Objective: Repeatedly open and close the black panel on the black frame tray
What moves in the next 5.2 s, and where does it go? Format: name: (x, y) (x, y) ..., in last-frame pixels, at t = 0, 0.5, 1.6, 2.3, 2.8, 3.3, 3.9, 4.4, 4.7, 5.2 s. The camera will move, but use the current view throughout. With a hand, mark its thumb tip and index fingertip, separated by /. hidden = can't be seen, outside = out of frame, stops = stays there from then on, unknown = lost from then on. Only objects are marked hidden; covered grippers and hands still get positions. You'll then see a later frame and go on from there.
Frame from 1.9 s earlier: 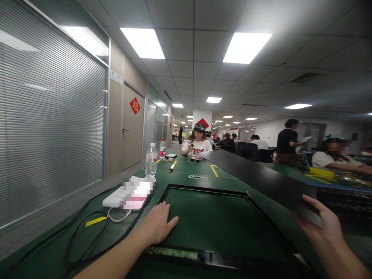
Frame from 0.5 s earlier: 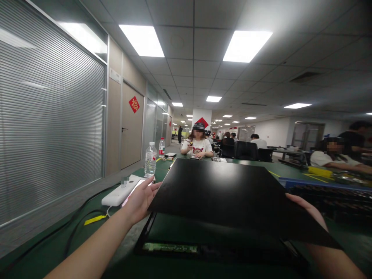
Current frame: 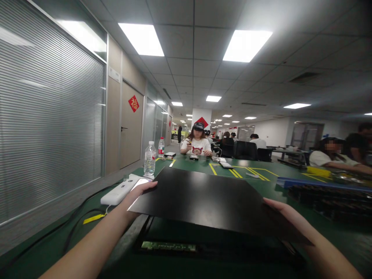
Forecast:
black flat panel: (210, 201) (200, 200) (204, 202) (205, 203) (204, 204) (204, 205) stops
left hand: (159, 184)/(164, 182) (157, 180)/(161, 179) (165, 188)/(163, 185) (165, 190)/(164, 187) (166, 190)/(165, 189) (166, 192)/(165, 190) (167, 191)/(166, 192) (164, 188)/(164, 194) unknown
right hand: (262, 202)/(250, 202) (262, 201)/(258, 199) (264, 200)/(260, 201) (264, 199)/(260, 201) (261, 201)/(257, 204) (258, 203)/(256, 208) (259, 205)/(257, 210) stops

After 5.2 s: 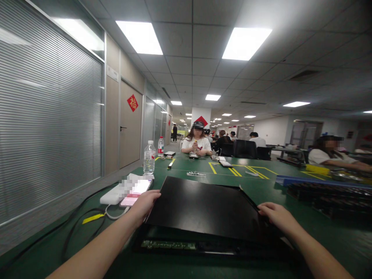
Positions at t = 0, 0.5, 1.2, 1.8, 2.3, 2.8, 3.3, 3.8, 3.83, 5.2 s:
right hand: (260, 206)/(257, 209) (260, 206)/(257, 209) (260, 208)/(257, 211) (260, 208)/(257, 210) (261, 208)/(258, 210) (262, 207)/(259, 208) (269, 217)/(264, 209) stops

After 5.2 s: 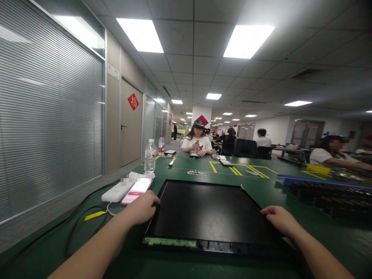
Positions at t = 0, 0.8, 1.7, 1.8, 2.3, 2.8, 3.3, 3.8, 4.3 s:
black flat panel: (208, 211) (208, 211) (208, 211) (207, 209) (208, 204) (207, 203) (208, 203) (209, 203) (209, 199)
black frame tray: (210, 218) (210, 218) (210, 218) (210, 215) (210, 210) (210, 208) (210, 211) (210, 216) (210, 216)
left hand: (155, 207)/(161, 205) (152, 207)/(160, 204) (152, 206)/(165, 197) (153, 205)/(164, 195) (157, 199)/(160, 183) (163, 192)/(160, 183) (166, 194)/(168, 188) (163, 191)/(166, 189) (167, 188)/(170, 179)

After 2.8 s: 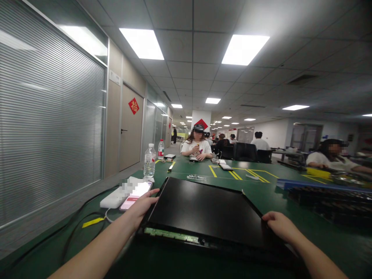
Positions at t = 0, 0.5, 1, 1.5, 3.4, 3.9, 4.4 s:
black flat panel: (207, 209) (208, 209) (208, 209) (209, 205) hidden (289, 201) (286, 201)
black frame tray: (209, 215) (209, 217) (209, 223) stops
left hand: (162, 198)/(159, 189) (166, 200)/(167, 194) (162, 197)/(165, 195) (166, 194)/(169, 185) (152, 211)/(163, 201) (151, 211)/(163, 203) (152, 213)/(164, 206)

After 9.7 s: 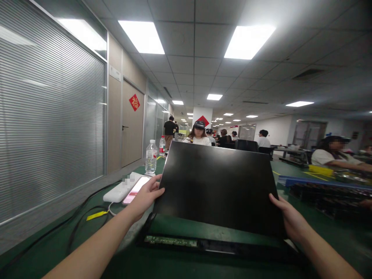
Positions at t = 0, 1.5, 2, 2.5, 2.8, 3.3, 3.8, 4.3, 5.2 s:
black flat panel: (218, 187) (215, 203) stops
left hand: (166, 188)/(166, 176) (171, 203)/(168, 192) (171, 204)/(168, 193) (171, 204)/(168, 194) (171, 204)/(168, 194) (171, 204)/(167, 195) (171, 204)/(168, 195) (170, 204)/(167, 194) (170, 196)/(167, 194)
right hand: (267, 196)/(263, 188) (260, 204)/(255, 206) unknown

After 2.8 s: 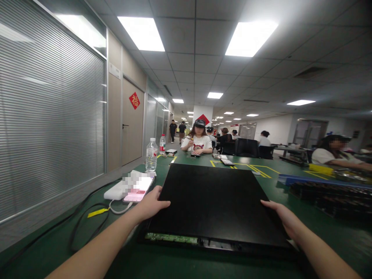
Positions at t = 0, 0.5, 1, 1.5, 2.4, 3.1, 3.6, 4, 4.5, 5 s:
left hand: (171, 201)/(168, 192) (171, 202)/(167, 193) (171, 202)/(168, 192) (170, 202)/(167, 192) (170, 193)/(167, 192) (169, 201)/(167, 193) (172, 197)/(167, 193) (169, 200)/(168, 192) (165, 197)/(167, 193) (169, 204)/(168, 193)

